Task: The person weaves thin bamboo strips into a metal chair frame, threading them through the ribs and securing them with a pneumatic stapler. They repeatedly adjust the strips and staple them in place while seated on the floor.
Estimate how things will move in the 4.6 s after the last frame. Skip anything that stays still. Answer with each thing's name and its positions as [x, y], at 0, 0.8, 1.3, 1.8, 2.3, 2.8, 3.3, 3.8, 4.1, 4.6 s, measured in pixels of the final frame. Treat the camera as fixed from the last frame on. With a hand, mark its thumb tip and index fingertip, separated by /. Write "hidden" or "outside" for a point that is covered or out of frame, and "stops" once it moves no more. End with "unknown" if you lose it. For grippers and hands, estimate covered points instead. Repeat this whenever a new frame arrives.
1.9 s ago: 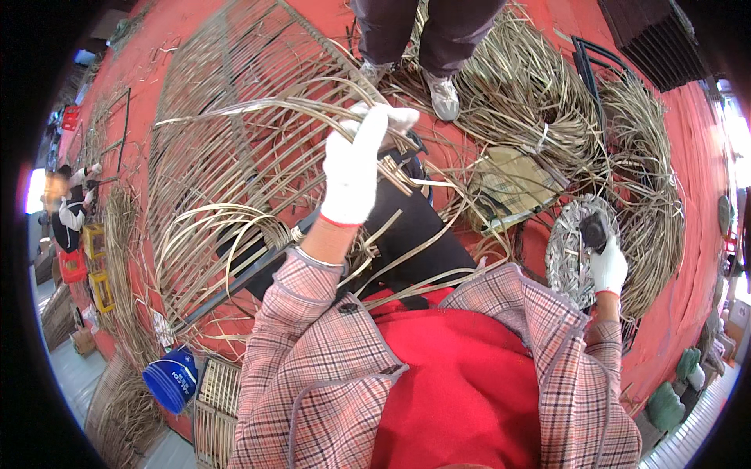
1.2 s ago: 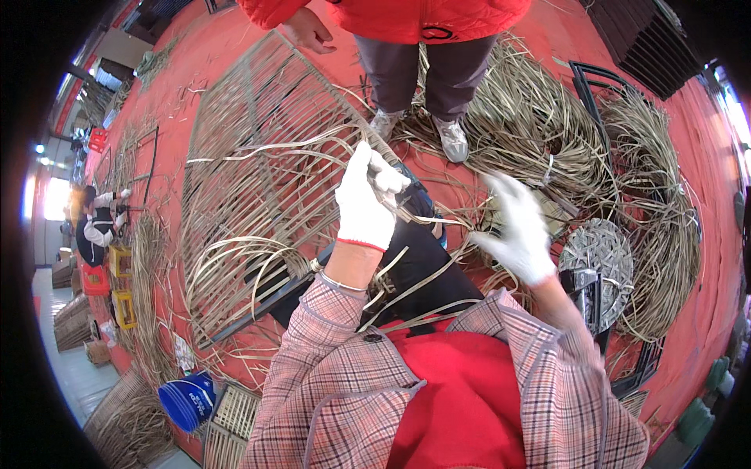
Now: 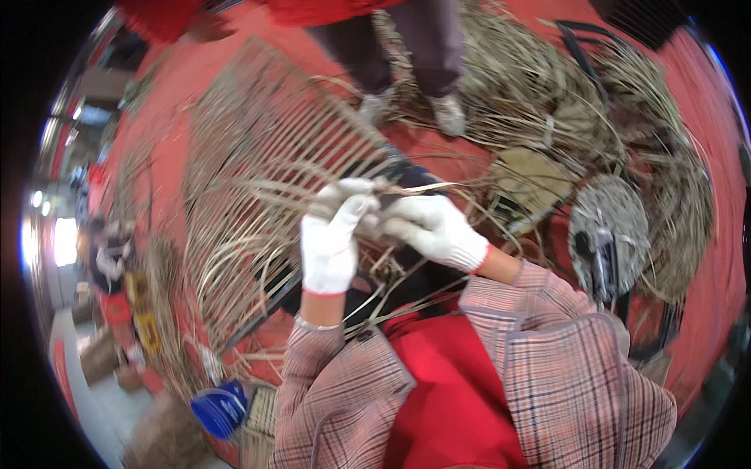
metal scissors: hidden hidden hidden [539, 264] [446, 150] [434, 151] [446, 156] [494, 179] [581, 177] [617, 209]
bunch of thin bamboo strips: [307, 197] [283, 195] [294, 187] [304, 171] [313, 172] [319, 166] [310, 170] [317, 150] [331, 128] [324, 150]
left hand: [361, 200]/[366, 188] [326, 188]/[322, 183] [344, 185]/[344, 182] [355, 182]/[359, 181] [368, 188]/[370, 188] [372, 190]/[374, 188] [361, 188]/[366, 188] [382, 174]/[380, 172] [392, 157]/[389, 154] [389, 172]/[380, 167]
right hand: [387, 230]/[381, 224] [593, 219]/[598, 213] [610, 210]/[613, 206] [555, 234]/[551, 236] [467, 144]/[478, 136] [447, 136]/[466, 122] [455, 147]/[459, 141] [509, 179]/[513, 179] [592, 184]/[592, 186] [617, 222]/[625, 214]

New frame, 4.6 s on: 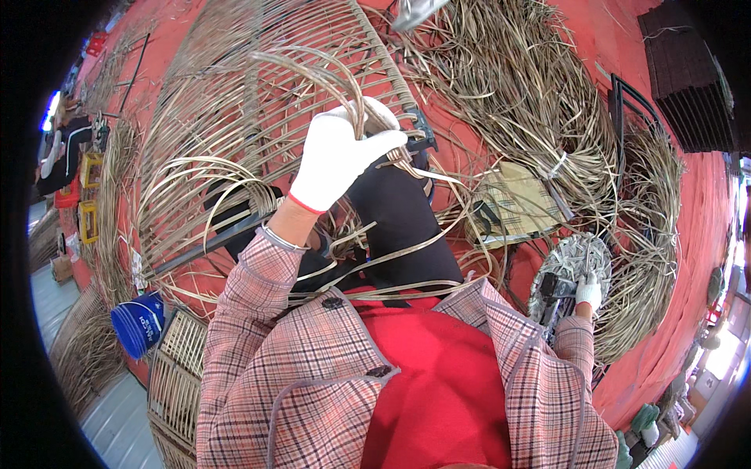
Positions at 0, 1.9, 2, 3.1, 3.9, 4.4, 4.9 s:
black pneumatic stapler: [555, 294] [516, 232] [516, 233] [522, 167] [516, 151] [510, 154] [507, 151]
bunch of thin bamboo strips: [340, 84] [337, 91] [344, 84] [380, 58] [384, 57] [389, 61] [390, 62]
left hand: [402, 137]/[394, 128] [396, 150]/[392, 145] [399, 141]/[394, 138] [431, 120]/[406, 117] [432, 128]/[412, 120] [437, 126]/[409, 119] [432, 139]/[418, 132]
right hand: [582, 276]/[591, 273] [499, 252]/[506, 243] [498, 253]/[505, 243] [526, 226]/[523, 178] [518, 209]/[518, 163] [514, 216]/[522, 171] [516, 211]/[528, 144]

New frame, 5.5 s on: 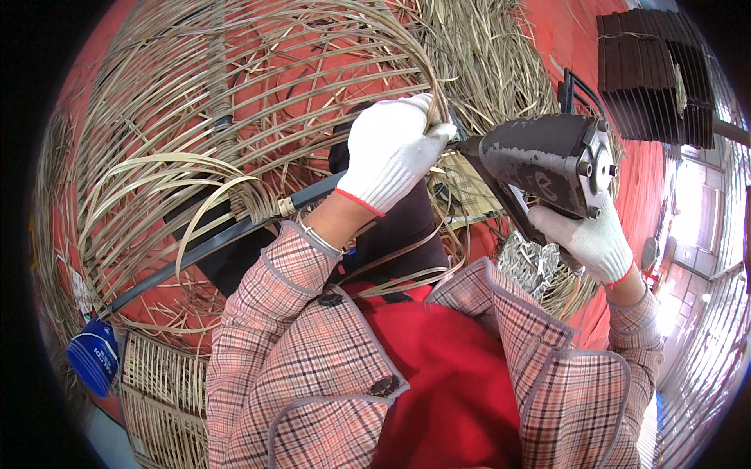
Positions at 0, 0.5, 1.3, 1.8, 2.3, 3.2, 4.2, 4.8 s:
black pneumatic stapler: [542, 164] [538, 161] [536, 151] [534, 146] [533, 149] [545, 207] [539, 201] [543, 216]
bunch of thin bamboo strips: [413, 49] [416, 53] [435, 59] [441, 64] [439, 69] [377, 125] [387, 103] [438, 115]
left hand: [455, 132]/[426, 126] [449, 127]/[429, 121] [454, 126]/[436, 124] [453, 119]/[436, 123] [457, 123]/[436, 122] [505, 229]/[494, 226] [451, 187]/[439, 179] [446, 141]/[423, 137]
right hand: [534, 216]/[533, 176] [529, 212]/[531, 180] [526, 201]/[527, 184] [523, 200]/[526, 191] [526, 205]/[526, 199] [510, 250]/[521, 209] [513, 235]/[522, 205] [521, 251]/[527, 224]

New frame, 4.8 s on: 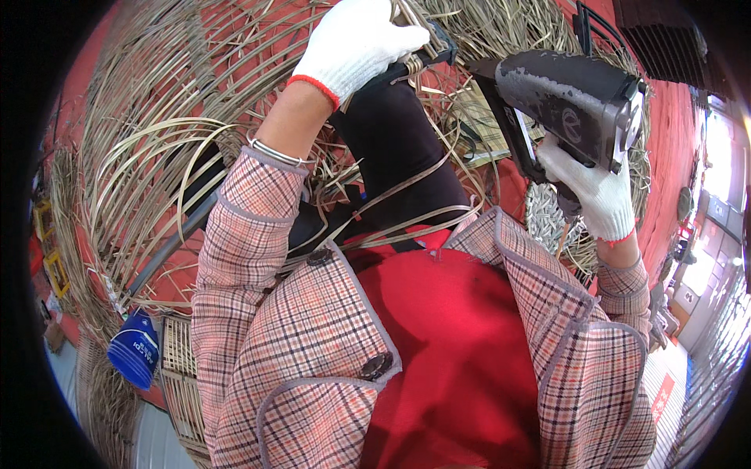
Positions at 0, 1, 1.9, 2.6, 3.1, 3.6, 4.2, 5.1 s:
black pneumatic stapler: [563, 106] [566, 77] [556, 47] [571, 59] [518, 60] [525, 59] [565, 78] [542, 59]
bunch of thin bamboo strips: [408, 14] hidden hidden [419, 8] [322, 40] [374, 24] [413, 15] hidden
left hand: [422, 37]/[401, 42] [446, 35]/[429, 37] [451, 38]/[430, 34] [403, 1]/[403, 30] [348, 7]/[420, 51] [477, 99]/[469, 98] [416, 35]/[383, 42] [430, 41]/[399, 43]
right hand: [543, 152]/[546, 120] [550, 123]/[556, 124] [555, 97]/[572, 99] [556, 109]/[563, 108] [489, 124]/[489, 93] [494, 119]/[497, 87] [546, 122]/[549, 107] [532, 114]/[530, 77]

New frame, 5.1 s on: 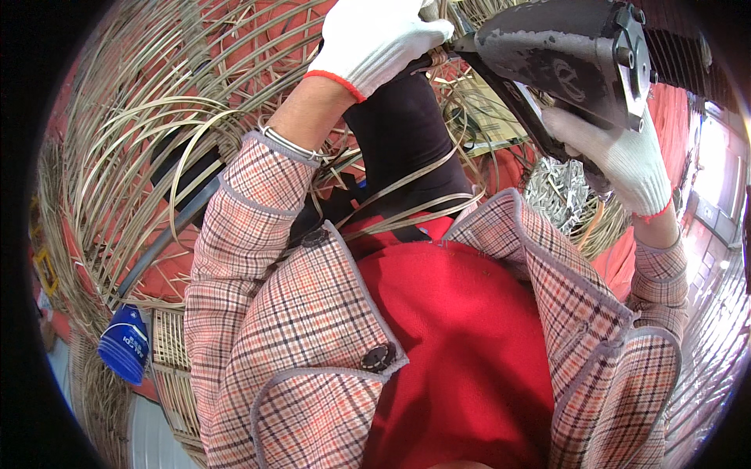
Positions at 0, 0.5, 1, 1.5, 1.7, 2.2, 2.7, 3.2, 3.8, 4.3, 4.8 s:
black pneumatic stapler: [561, 64] [548, 50] [556, 47] [557, 50] [554, 45] [560, 49] [561, 49] [565, 51] [559, 68] [607, 141] [559, 188]
woven metal chair frame: [194, 70] [194, 70] [194, 70] [194, 70] [194, 70] [194, 70] [194, 70] [194, 70] [194, 70] [181, 38] outside
left hand: [444, 32]/[411, 31] [450, 30]/[421, 28] [456, 33]/[433, 31] [456, 37]/[431, 33] [460, 39]/[437, 35] [464, 38]/[438, 35] [461, 37]/[440, 35] [463, 35]/[446, 33] [452, 41]/[432, 36] [405, 93]/[403, 31] [335, 42]/outside
right hand: [547, 117]/[546, 80] [559, 110]/[567, 101] [563, 100]/[570, 99] [567, 95]/[577, 97] [568, 92]/[579, 98] [572, 100]/[585, 107] [574, 102]/[587, 107] [579, 106]/[597, 114] [562, 108]/[566, 97] [579, 150]/[583, 139] [543, 194]/[565, 190]

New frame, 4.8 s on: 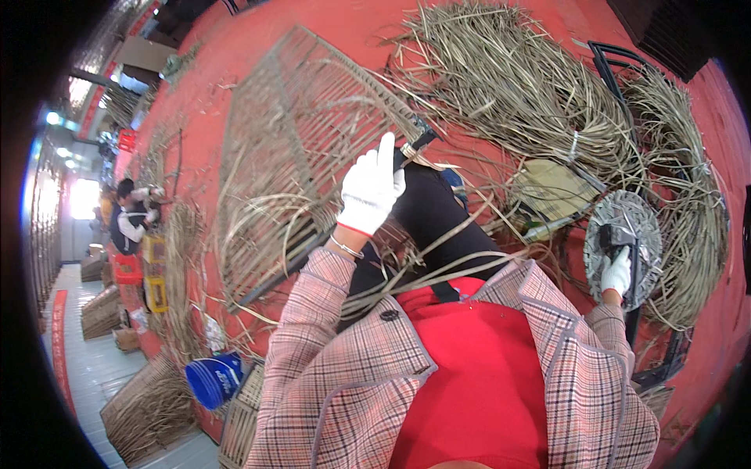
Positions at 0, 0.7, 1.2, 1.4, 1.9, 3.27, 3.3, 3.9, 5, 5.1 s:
woven metal chair frame: [303, 147] [276, 142] [253, 105] [254, 79] [254, 89] [342, 126] [341, 120] [332, 103] [344, 128] [341, 126]
left hand: [396, 172]/[385, 132] [330, 233]/[280, 206] [333, 214]/[288, 206] [349, 165]/[324, 163] [312, 178]/[318, 167] [324, 233]/[337, 221] [326, 234]/[339, 221] [335, 239]/[343, 231] [325, 259]/[317, 255] [323, 257]/[313, 254]
right hand: [609, 257]/[629, 247] [367, 134]/[367, 128] [228, 40]/[238, 49] [182, 73]/[205, 56] [284, 136]/[285, 129] [357, 238]/[352, 230] [358, 237]/[354, 230] [339, 243]/[347, 241] [535, 144]/[540, 142] [538, 139]/[544, 138]

